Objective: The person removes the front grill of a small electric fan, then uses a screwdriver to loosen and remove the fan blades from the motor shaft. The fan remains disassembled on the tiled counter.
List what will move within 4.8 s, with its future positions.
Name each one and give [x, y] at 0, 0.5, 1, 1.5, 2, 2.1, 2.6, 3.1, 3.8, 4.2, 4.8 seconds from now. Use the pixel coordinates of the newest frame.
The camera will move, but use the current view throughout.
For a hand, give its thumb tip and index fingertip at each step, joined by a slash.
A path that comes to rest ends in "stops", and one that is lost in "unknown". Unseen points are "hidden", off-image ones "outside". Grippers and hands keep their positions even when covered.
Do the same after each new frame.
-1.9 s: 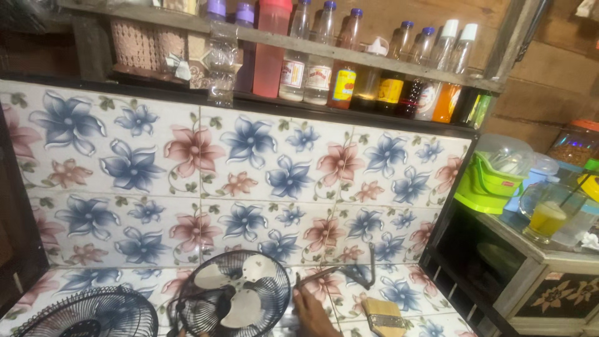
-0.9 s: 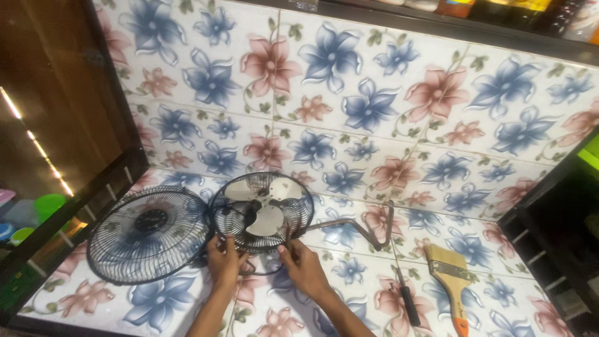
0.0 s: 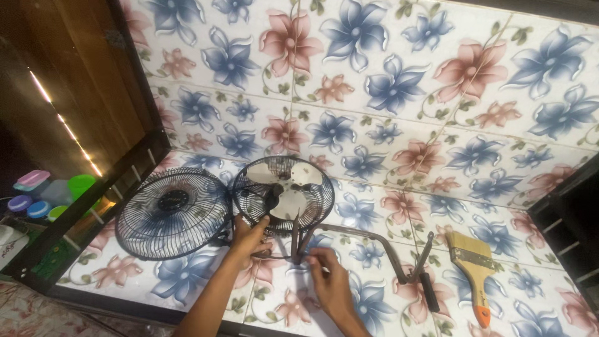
fan body with white blades and rear grill: [283, 195] [280, 192] [265, 149] [332, 145] [353, 186] [353, 192] [346, 206] [354, 210] [355, 211] [350, 216] [348, 221]
bent metal fan stand: [360, 233] [360, 233] [360, 233] [342, 227] [346, 224] [345, 225] [344, 225] [349, 224] [356, 220] [349, 223] [346, 226]
left hand: [268, 219]/[247, 209] [262, 220]/[264, 222] [258, 197]/[263, 195] [311, 211]/[296, 186] [323, 238]/[315, 220] [325, 243]/[314, 223] [330, 258]/[322, 237] [332, 256]/[329, 240] [323, 246]/[320, 238] [321, 246]/[319, 240] [312, 247]/[314, 260]
right hand: [312, 258]/[312, 252] [382, 290]/[380, 283] [409, 291]/[424, 281] [390, 268]/[390, 268] [392, 262]/[390, 263] [392, 262]/[391, 262] [384, 261]/[388, 262] [375, 260]/[381, 260] [378, 257]/[381, 264] stops

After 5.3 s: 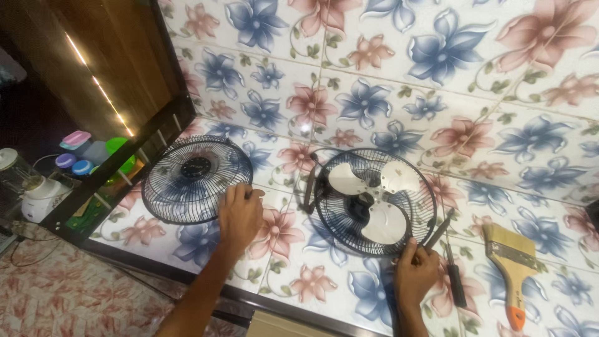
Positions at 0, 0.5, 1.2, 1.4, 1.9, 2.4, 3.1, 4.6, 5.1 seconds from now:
fan body with white blades and rear grill: [374, 201] [374, 201] [374, 201] [374, 201] [374, 201] [374, 201] [374, 201] [374, 201] [362, 205]
left hand: [260, 204]/[260, 195] [255, 189]/[259, 174] [248, 183]/[247, 173] [244, 188]/[241, 179] [247, 191]/[247, 184] [306, 161]/[301, 152] [319, 155]/[313, 150] [384, 275]/[385, 275] [382, 271]/[382, 243]
right hand: [412, 239]/[405, 255] [408, 236]/[402, 254] [410, 237]/[407, 255] [410, 237]/[407, 255] [409, 237]/[406, 255] [410, 238]/[408, 247] [406, 243]/[405, 249] [397, 282]/[398, 268] [400, 264]/[396, 257]

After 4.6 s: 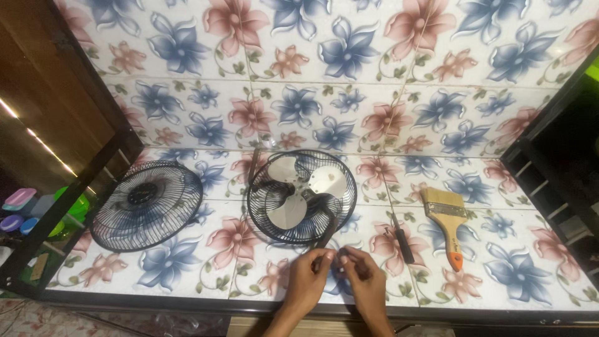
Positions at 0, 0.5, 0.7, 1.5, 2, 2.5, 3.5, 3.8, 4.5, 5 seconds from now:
left hand: [329, 257]/[332, 257] [325, 253]/[321, 229] [334, 247]/[325, 238] [336, 240]/[327, 239] [335, 242]/[326, 239] [337, 240]/[327, 238] [335, 236]/[325, 238] [336, 235]/[325, 238] [336, 233]/[327, 233] [277, 238]/[292, 253]
right hand: [344, 260]/[344, 248] [344, 243]/[341, 238] [341, 242]/[339, 235] [340, 239]/[342, 230] [340, 239]/[340, 231] [339, 238]/[340, 232] [341, 235]/[339, 230] [341, 235]/[340, 230] [339, 235]/[338, 232] [351, 230]/[341, 230]

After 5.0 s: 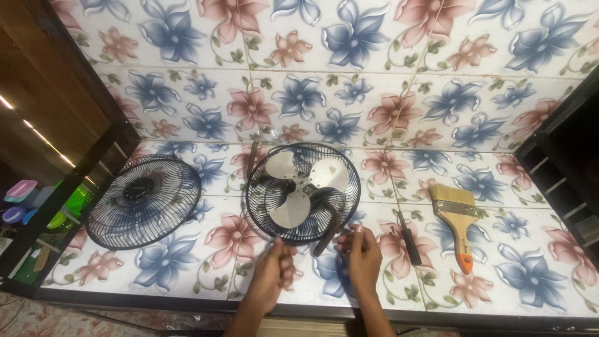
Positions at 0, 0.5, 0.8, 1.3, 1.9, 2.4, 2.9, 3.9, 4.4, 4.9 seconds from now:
fan body with white blades and rear grill: [303, 193] [305, 191] [304, 186] [305, 185] [308, 181] [309, 174] [304, 168] [294, 141] [300, 176] [322, 188]
bent metal fan stand: [308, 193] [308, 193] [308, 193] [313, 187] [313, 188] [314, 187] [300, 189] [305, 196] [308, 207] [308, 207]
left hand: [280, 236]/[295, 251] [318, 228]/[317, 243] [317, 224]/[312, 238] [318, 225]/[309, 238] [318, 227]/[323, 229] [316, 222]/[306, 232] [323, 220]/[316, 226] [291, 208]/[279, 218] [271, 238]/[255, 249] [262, 251]/[262, 242]
right hand: [358, 229]/[347, 228] [352, 232]/[348, 228] [343, 232]/[344, 234] [336, 233]/[337, 231] [343, 230]/[345, 231] [342, 231]/[344, 232] [342, 235]/[345, 234] [358, 233]/[364, 229] [352, 219]/[367, 199] [363, 221]/[344, 220]

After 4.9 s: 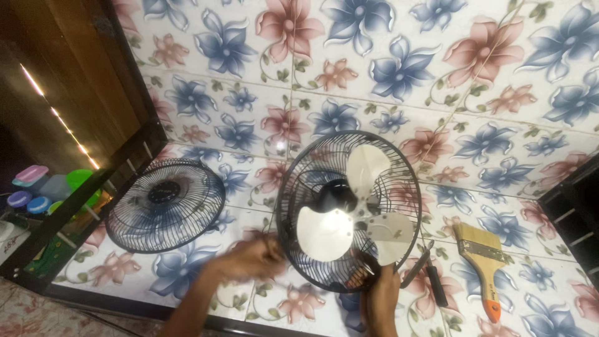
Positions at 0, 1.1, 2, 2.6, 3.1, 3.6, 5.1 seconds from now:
fan body with white blades and rear grill: [349, 212] [333, 198] [347, 201] [341, 201] [340, 195] [339, 191] [338, 190]
bent metal fan stand: [354, 234] [349, 223] [356, 222] [356, 222] [352, 212] [347, 203] [348, 202]
left hand: [284, 269]/[281, 259] [303, 257]/[314, 252] [358, 245]/[371, 209] [359, 247]/[353, 211] [357, 237]/[342, 211] [367, 227]/[355, 199] [360, 222]/[349, 192]
right hand: [390, 252]/[369, 247] [350, 256]/[342, 260] [362, 251]/[361, 256] [369, 250]/[360, 265] [351, 271]/[351, 265] [369, 263]/[368, 255] [372, 261]/[369, 253]

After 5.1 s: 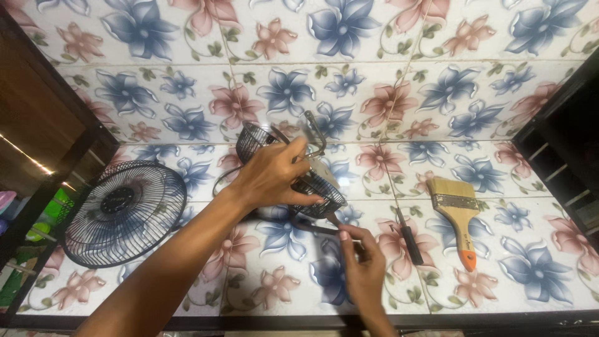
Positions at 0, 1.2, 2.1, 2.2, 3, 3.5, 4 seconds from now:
fan body with white blades and rear grill: [290, 171] [289, 172] [284, 175] [281, 177] [267, 180] [269, 179] [280, 177]
left hand: [319, 200]/[303, 170] [317, 201]/[298, 175] [311, 207]/[284, 186] [307, 207]/[279, 191] [292, 205]/[260, 198] [286, 204]/[257, 197] [309, 197]/[281, 184]
right hand: [343, 237]/[339, 229] [346, 244]/[342, 234] [326, 209]/[322, 211] [324, 208]/[320, 207] [310, 205]/[314, 203] [314, 204]/[317, 204] [357, 256]/[353, 242]

